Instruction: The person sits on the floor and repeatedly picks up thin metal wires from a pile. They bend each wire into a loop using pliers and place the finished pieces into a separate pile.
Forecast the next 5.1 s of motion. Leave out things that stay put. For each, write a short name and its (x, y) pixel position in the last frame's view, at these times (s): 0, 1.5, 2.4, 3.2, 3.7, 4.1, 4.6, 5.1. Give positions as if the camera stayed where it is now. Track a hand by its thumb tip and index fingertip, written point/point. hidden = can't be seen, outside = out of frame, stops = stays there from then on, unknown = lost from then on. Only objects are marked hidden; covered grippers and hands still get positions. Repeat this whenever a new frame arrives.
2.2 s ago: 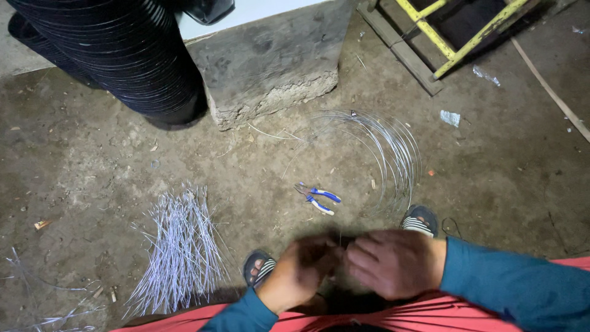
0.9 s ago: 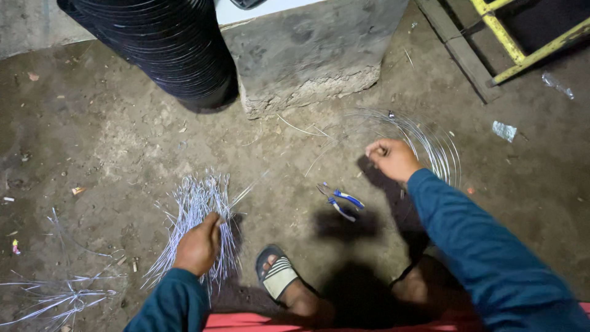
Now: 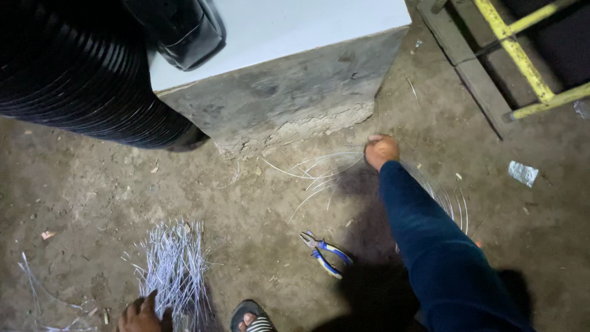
thin metal wire: (355, 162) outside outside outside outside outside outside outside
left hand: (166, 308)/(155, 292) (259, 310)/(267, 290) outside outside/(327, 324) outside outside outside outside
right hand: (367, 139)/(367, 134) outside outside outside outside outside outside outside

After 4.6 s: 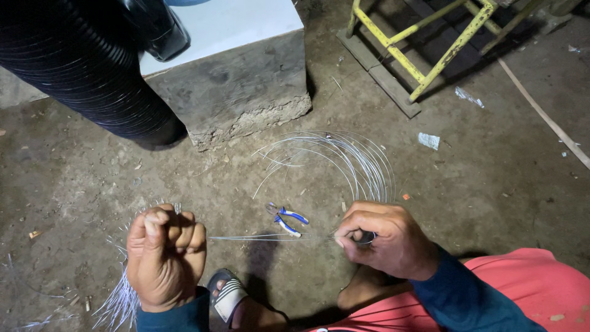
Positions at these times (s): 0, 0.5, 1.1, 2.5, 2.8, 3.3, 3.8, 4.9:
thin metal wire: (263, 238) (292, 226) (246, 261) (298, 218) (312, 238) (296, 213) (290, 184) (317, 235)
left hand: (148, 222)/(167, 219) (197, 210)/(172, 194) (313, 237)/(310, 229) (308, 238)/(307, 252) (305, 241)/(303, 244) (312, 246)/(314, 256) (312, 249)/(306, 251) (307, 239)/(311, 234)
right hand: (342, 240)/(344, 237) (331, 223)/(333, 227) (321, 236)/(323, 234) (330, 261)/(318, 246) (320, 235)/(318, 243) (325, 260)/(324, 249) (325, 246)/(322, 252) (329, 236)/(335, 238)

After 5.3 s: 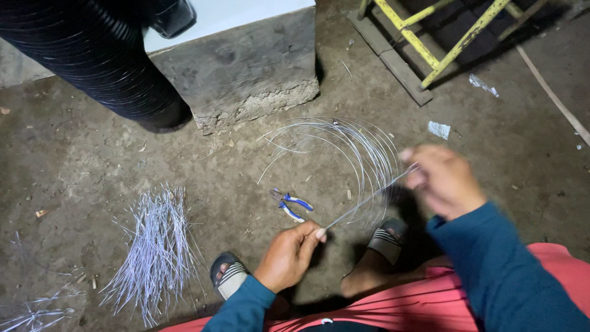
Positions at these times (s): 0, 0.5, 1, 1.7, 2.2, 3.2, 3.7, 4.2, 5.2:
thin metal wire: (366, 199) (345, 180) (177, 230) hidden hidden hidden hidden hidden hidden
thin metal wire: hidden hidden hidden hidden hidden (262, 198) (206, 258) (310, 282) (295, 269)
left hand: (318, 236)/(320, 240) (284, 227)/(286, 216) (184, 246)/(183, 246) (163, 255)/(119, 259) (255, 221)/(234, 201) (256, 201)/(255, 204) (130, 204)/(136, 201) (259, 192)/(264, 189) (245, 193)/(249, 187)
right hand: (412, 154)/(408, 157) (418, 141)/(417, 145) (352, 219)/(342, 205) (348, 257)/(333, 246) (336, 147)/(332, 143) (288, 202)/(286, 200) (309, 247)/(308, 243) (359, 196)/(349, 184) (322, 251)/(312, 250)

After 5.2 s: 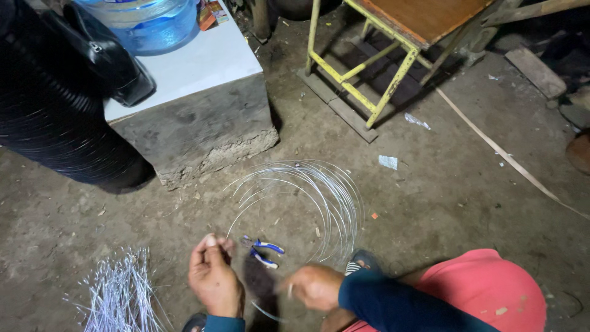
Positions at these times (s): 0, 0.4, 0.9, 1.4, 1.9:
thin metal wire: (267, 314) (273, 232) (285, 236) (283, 238) (262, 237)
left hand: (210, 241)/(214, 235) (265, 244)/(267, 240) (279, 249)/(281, 246) (277, 249)/(281, 245) (261, 242)/(265, 236)
right hand: (292, 290)/(284, 291) (292, 235)/(292, 210) (291, 233)/(294, 214) (287, 238)/(287, 220) (282, 250)/(279, 231)

